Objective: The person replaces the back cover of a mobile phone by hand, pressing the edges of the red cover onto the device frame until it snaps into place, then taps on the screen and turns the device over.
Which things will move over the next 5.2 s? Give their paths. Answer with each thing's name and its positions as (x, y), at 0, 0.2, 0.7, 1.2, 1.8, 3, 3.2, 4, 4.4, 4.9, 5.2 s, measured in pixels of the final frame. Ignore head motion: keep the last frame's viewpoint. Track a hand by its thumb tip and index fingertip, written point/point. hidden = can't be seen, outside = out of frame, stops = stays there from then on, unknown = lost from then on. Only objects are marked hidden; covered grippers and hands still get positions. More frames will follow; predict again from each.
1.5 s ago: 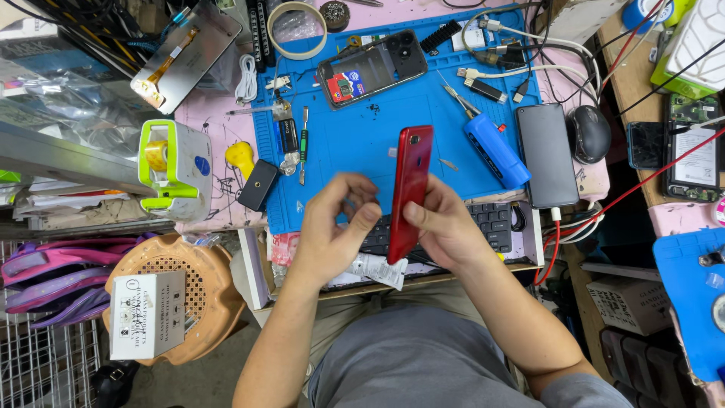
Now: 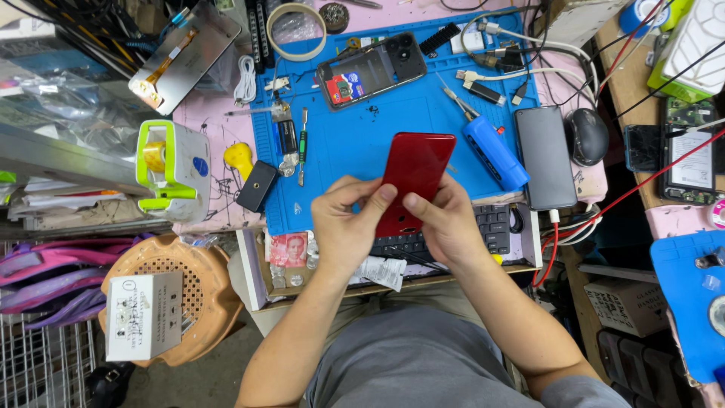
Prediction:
red mobile phone: (413, 184) (413, 189) (421, 186) (422, 185) (421, 191) (411, 191) (412, 191) (412, 206) (412, 210) (411, 231) (406, 189)
small piece of clear tape: hidden hidden hidden hidden (154, 192) (384, 209) (390, 202) (397, 214) hidden hidden hidden
left hand: (394, 187)/(386, 177) (366, 191)/(367, 187) (154, 202)/(140, 203) (155, 199)/(141, 205) (141, 199)/(140, 198) (376, 206)/(374, 205) (380, 199)/(376, 200) (387, 216)/(386, 217) (392, 217)/(391, 216) (397, 219)/(372, 199) (386, 195)/(384, 188)
right hand: (408, 198)/(409, 167) (407, 195)/(405, 175) (421, 191)/(416, 171) (411, 193)/(411, 173) (417, 195)/(414, 173) (413, 196)/(406, 174) (416, 196)/(407, 174) (410, 205)/(404, 193) (416, 204)/(403, 193) (425, 224)/(405, 218) (415, 184)/(402, 171)

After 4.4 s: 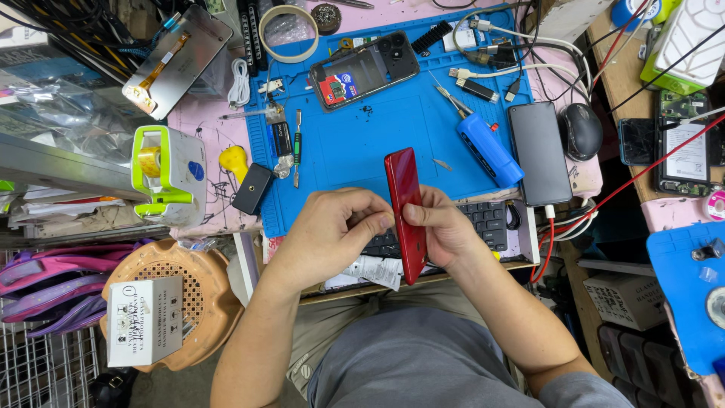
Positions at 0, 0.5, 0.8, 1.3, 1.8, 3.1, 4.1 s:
red mobile phone: (406, 213) (405, 234) (399, 192) (383, 194) (383, 201) (392, 202) (379, 173)
left hand: (385, 221)/(384, 220) (390, 222)/(365, 202) (378, 198)/(377, 192) (361, 187)/(362, 191) (370, 202)/(369, 203) (373, 198)/(349, 150) (361, 210)/(338, 150)
right hand: (409, 207)/(397, 196) (419, 227)/(398, 221) (408, 187)/(395, 174) (400, 195)/(392, 190) (399, 206)/(393, 197) (435, 172)/(426, 169) (460, 162)/(468, 136)

